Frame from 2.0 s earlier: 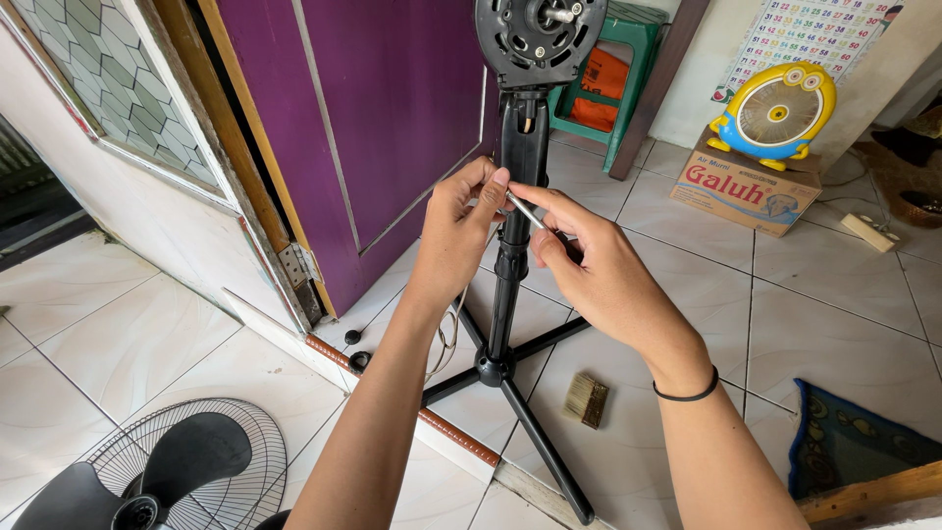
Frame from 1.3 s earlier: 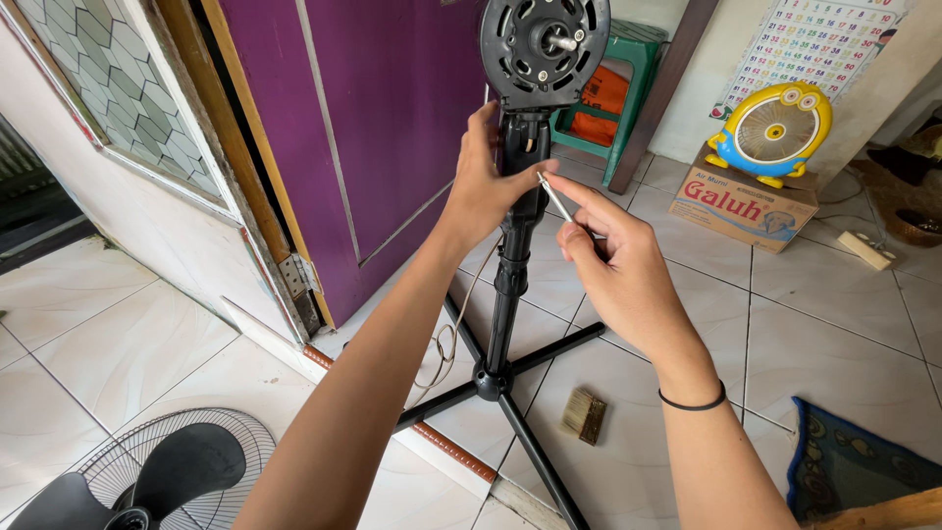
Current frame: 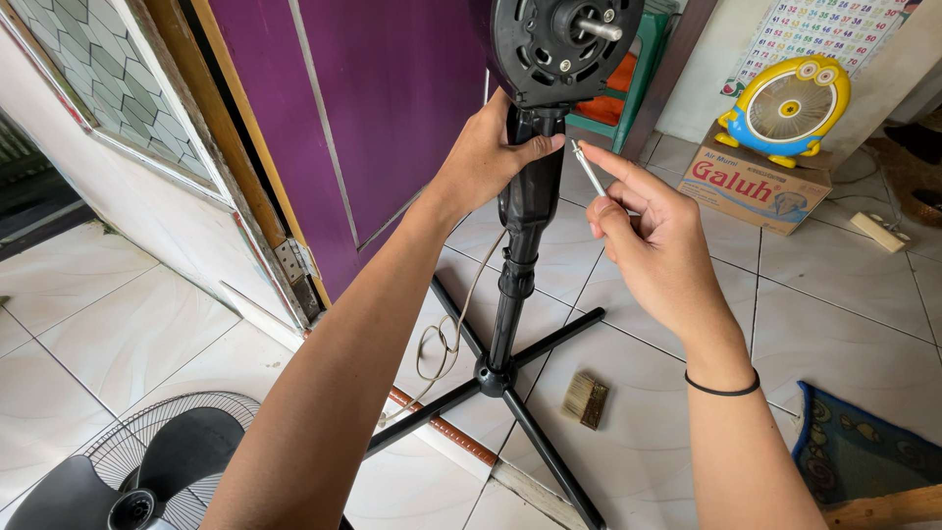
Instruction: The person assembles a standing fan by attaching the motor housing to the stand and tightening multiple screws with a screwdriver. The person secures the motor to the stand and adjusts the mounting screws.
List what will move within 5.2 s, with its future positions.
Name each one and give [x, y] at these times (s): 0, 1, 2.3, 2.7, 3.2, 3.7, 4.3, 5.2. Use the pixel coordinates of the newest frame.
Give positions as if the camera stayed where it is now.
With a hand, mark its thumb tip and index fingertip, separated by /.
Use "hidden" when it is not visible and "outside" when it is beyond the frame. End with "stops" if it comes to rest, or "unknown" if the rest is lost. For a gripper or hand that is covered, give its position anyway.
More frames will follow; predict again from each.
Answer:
black-handled screwdriver: [605, 197] [606, 264] [628, 135] [624, 131] [626, 98] [618, 88] [601, 63] [630, 61]
black standing fan with bare motor housing: [530, 191] [560, 30] [560, 30] [560, 30] [560, 30] [542, 214] [540, 203] [542, 205]
small silver screw: [574, 144] [578, 214] [566, 69] [568, 76] [565, 52] stops
left hand: [564, 141]/[540, 91] [547, 203]/[546, 193] [559, 74]/[591, 60] [567, 84]/[586, 86] [546, 105]/[578, 93] [572, 129]/outside [574, 103]/outside [576, 102]/outside
right hand: [596, 210]/[582, 149] [600, 275]/[587, 212] [629, 171]/[616, 103] [630, 179]/[590, 56] [614, 131]/[580, 46] [615, 114]/[573, 47] [605, 86]/[582, 41] [615, 72]/[634, 27]

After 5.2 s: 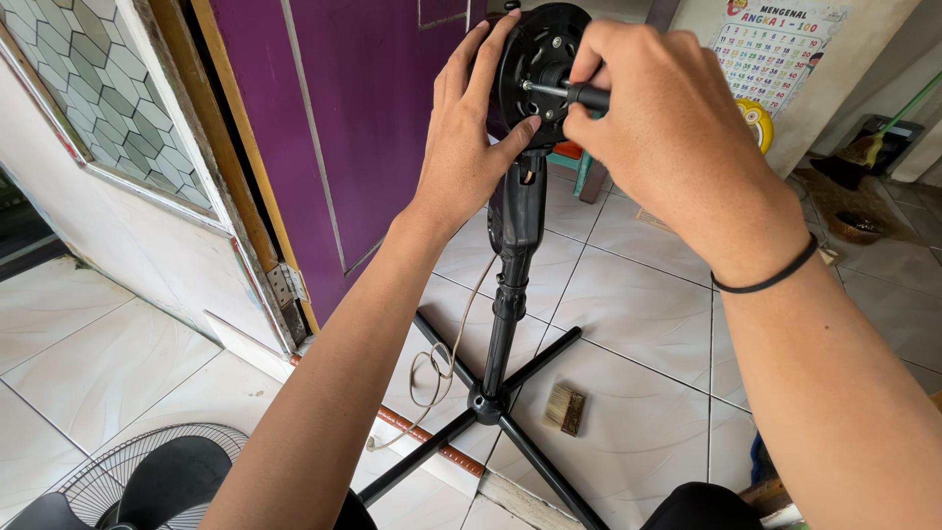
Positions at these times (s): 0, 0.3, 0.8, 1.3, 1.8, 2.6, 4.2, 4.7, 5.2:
black-handled screwdriver: [577, 94] [584, 91] [569, 92] [564, 81] [561, 82] [554, 68] hidden [543, 81] hidden
left hand: [541, 128]/[511, 20] [540, 125]/[508, 20] [537, 125]/[505, 19] [535, 125]/[503, 21] [533, 125]/[502, 21] [528, 118]/[490, 25] [532, 119]/[500, 37] stops
right hand: [567, 102]/[578, 71] [568, 95]/[584, 70] [557, 89]/[582, 75] [555, 82]/[587, 76] [559, 94]/[577, 70] [555, 71]/[582, 57] unknown

